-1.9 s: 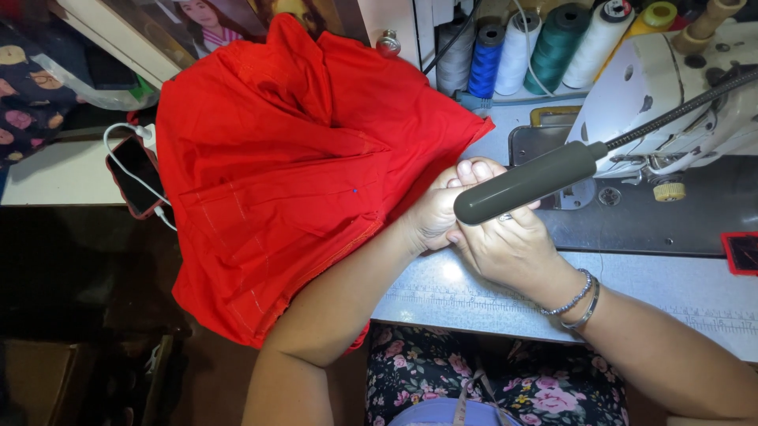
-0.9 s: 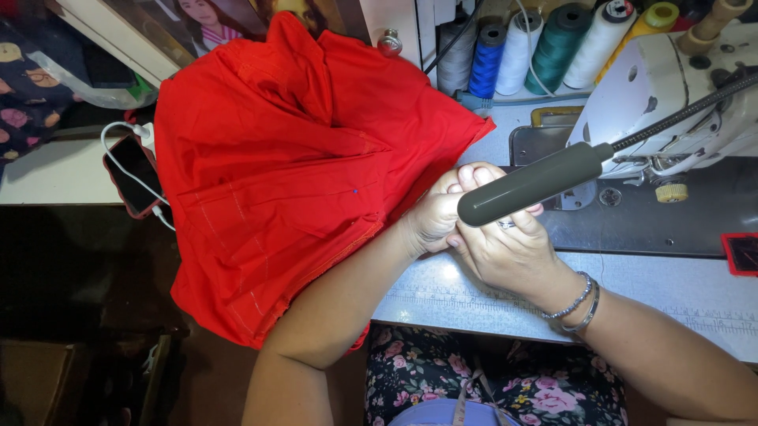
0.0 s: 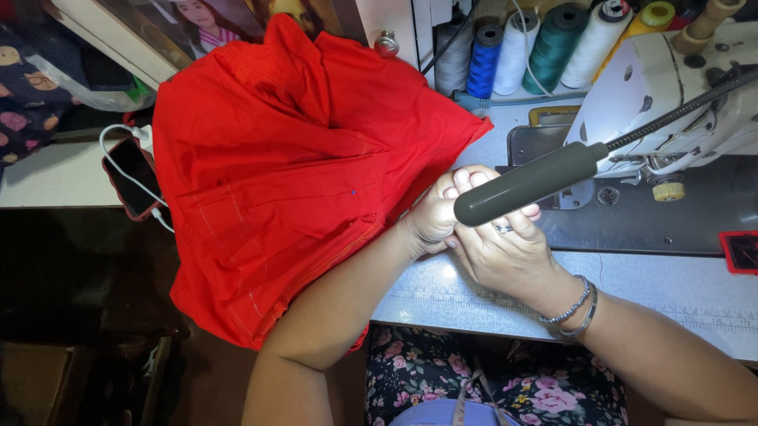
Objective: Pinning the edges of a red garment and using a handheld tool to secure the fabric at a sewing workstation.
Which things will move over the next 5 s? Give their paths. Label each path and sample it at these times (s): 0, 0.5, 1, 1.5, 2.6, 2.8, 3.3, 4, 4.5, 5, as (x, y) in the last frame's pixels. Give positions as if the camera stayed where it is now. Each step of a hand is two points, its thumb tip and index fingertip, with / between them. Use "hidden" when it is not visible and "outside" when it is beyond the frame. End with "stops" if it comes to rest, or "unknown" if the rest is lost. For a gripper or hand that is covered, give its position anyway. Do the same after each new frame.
small bobbin of red thread: hidden hidden hidden hidden (485, 164) hidden hidden hidden (509, 221) (507, 222)
left hand: (499, 210)/(517, 189) (505, 202)/(518, 189) (468, 194)/(478, 181) (465, 210)/(469, 202) (479, 172)/(485, 160) (500, 207)/(509, 202) (497, 203)/(503, 199) (501, 194)/(503, 186) (503, 233)/(508, 216) (498, 203)/(500, 199)
right hand: (443, 235)/(447, 209) (445, 235)/(450, 213) (506, 193)/(508, 193) (511, 199)/(517, 216) (502, 200)/(507, 221) (525, 170)/(512, 172) (524, 183)/(519, 186) (491, 204)/(487, 211) (520, 180)/(515, 197) (518, 185)/(516, 210)

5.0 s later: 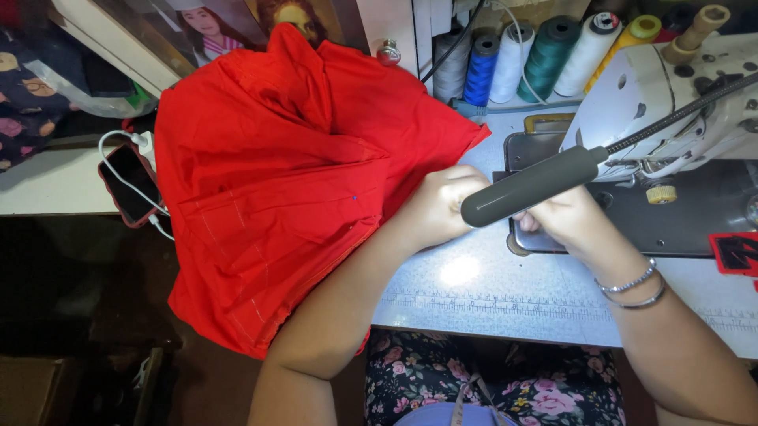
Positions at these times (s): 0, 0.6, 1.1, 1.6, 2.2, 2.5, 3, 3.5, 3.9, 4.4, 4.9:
left hand: (494, 205)/(496, 202) (493, 228)/(499, 220) (495, 214)/(500, 209) (489, 223)/(494, 214) (495, 198)/(498, 193) (488, 221)/(493, 212) (490, 216)/(489, 214) (489, 211)/(496, 206) (479, 205)/(487, 200) (485, 199)/(489, 197) (486, 204)/(493, 200)
right hand: (512, 188)/(511, 212) (508, 184)/(514, 208) (488, 201)/(493, 225) (489, 204)/(505, 235) (493, 198)/(495, 224) (512, 192)/(519, 221) (511, 190)/(539, 224) (510, 190)/(513, 219) (494, 201)/(499, 223) (491, 198)/(492, 209) (508, 202)/(505, 207)

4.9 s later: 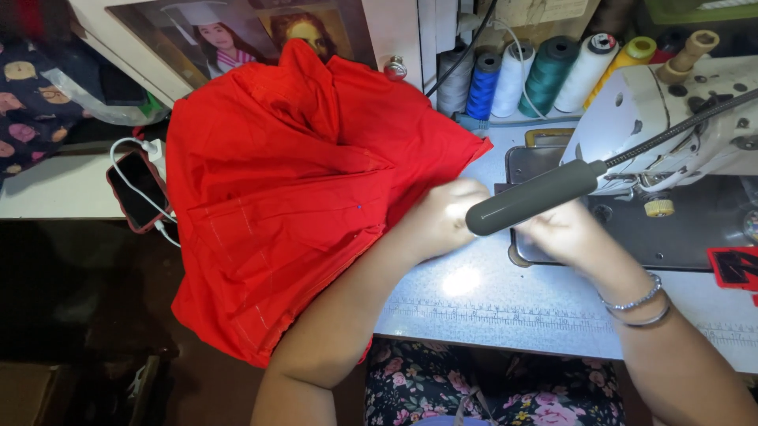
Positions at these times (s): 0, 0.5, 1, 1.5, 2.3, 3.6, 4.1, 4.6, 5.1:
left hand: (487, 215)/(494, 211) (493, 218)/(498, 215) (491, 215)/(499, 215) (494, 224)/(500, 219) (489, 205)/(496, 203) (496, 206)/(501, 198) (482, 190)/(484, 181) (478, 194)/(484, 186) (483, 199)/(486, 197)
right hand: (508, 213)/(506, 218) (509, 201)/(514, 224) (509, 196)/(519, 220) (491, 211)/(491, 229) (491, 228)/(492, 245) (495, 213)/(492, 214) (484, 225)/(487, 244) (489, 232)/(478, 239) (497, 229)/(498, 249)

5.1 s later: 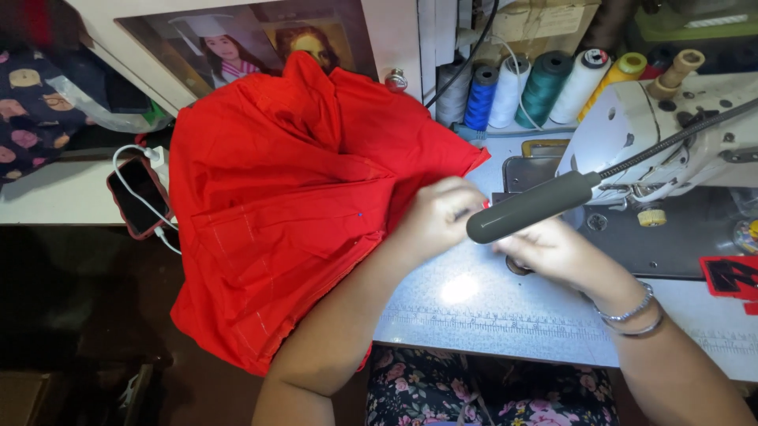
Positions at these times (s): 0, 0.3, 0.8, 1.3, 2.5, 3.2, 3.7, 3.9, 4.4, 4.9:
left hand: (481, 209)/(484, 207) (485, 208)/(489, 200) (480, 200)/(484, 193) (483, 218)/(490, 210) (496, 226)/(499, 219) (478, 200)/(481, 192) (483, 206)/(487, 203) (493, 230)/(498, 227) (491, 224)/(496, 219) (497, 233)/(500, 229)
right hand: (494, 239)/(495, 259) (485, 237)/(479, 249) (485, 243)/(483, 262) (508, 226)/(513, 251) (486, 221)/(504, 249) (494, 242)/(483, 256) (490, 251)/(476, 254) (514, 220)/(515, 233) (515, 220)/(507, 228) (511, 206)/(515, 219)

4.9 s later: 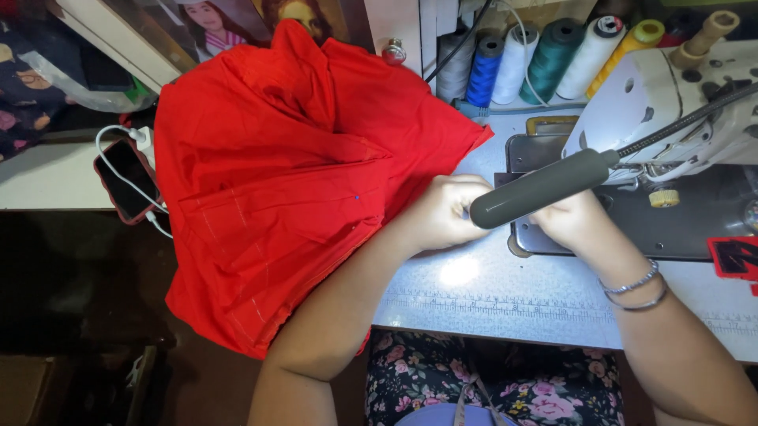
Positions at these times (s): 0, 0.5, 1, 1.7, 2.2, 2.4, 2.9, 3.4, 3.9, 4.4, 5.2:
small bobbin of red thread: hidden (504, 226) (503, 224) (510, 217) (515, 213) (522, 221) (529, 242) (533, 239) (531, 234) (532, 233) (522, 230)
left hand: (497, 218)/(500, 214) (498, 223)/(505, 216) (494, 219)/(500, 216) (497, 210)/(501, 201) (514, 220)/(513, 200) (514, 227)/(522, 214) (527, 248)/(534, 241) (524, 242)/(533, 236) (525, 238)/(529, 231) (525, 236)/(531, 229) (520, 232)/(522, 227)
right hand: (512, 189)/(515, 202) (509, 195)/(515, 204) (502, 196)/(518, 219) (497, 200)/(509, 225) (518, 221)/(515, 233) (518, 248)/(511, 241) (531, 233)/(523, 248) (540, 211)/(534, 226) (533, 207)/(528, 225) (538, 197)/(533, 213) (527, 239)/(520, 255)

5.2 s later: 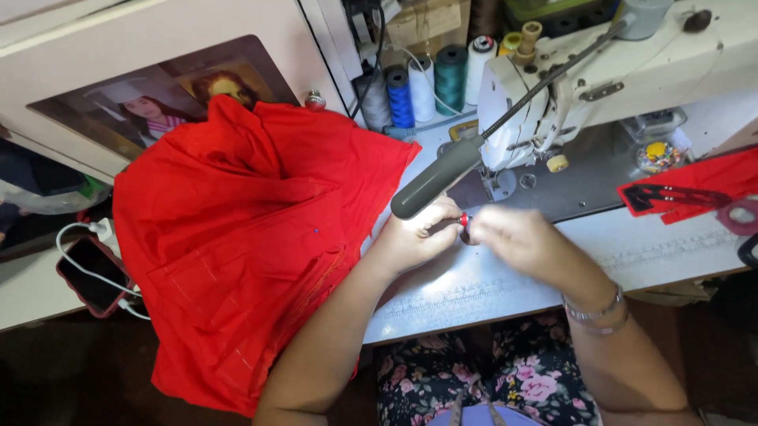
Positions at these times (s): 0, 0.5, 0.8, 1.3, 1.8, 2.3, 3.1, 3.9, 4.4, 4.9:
small bobbin of red thread: (463, 220) (470, 223) (459, 211) (464, 217) (465, 221) (468, 222) (464, 216) (462, 210) (472, 223) (478, 234)
left hand: (462, 223)/(462, 218) (467, 226)/(470, 221) (453, 216)/(455, 209) (461, 220)/(463, 216) (463, 223)/(465, 220) (466, 227)/(467, 222) (461, 217)/(463, 213) (460, 214)/(463, 208) (466, 225)/(470, 218) (474, 237)/(481, 231)
right hand: (471, 227)/(471, 244) (472, 207)/(473, 220) (470, 253)/(476, 268) (479, 246)/(470, 256) (477, 225)/(469, 241) (478, 219)/(477, 231) (474, 248)/(473, 264) (471, 252)/(478, 269) (481, 238)/(488, 255) (485, 220)/(484, 238)

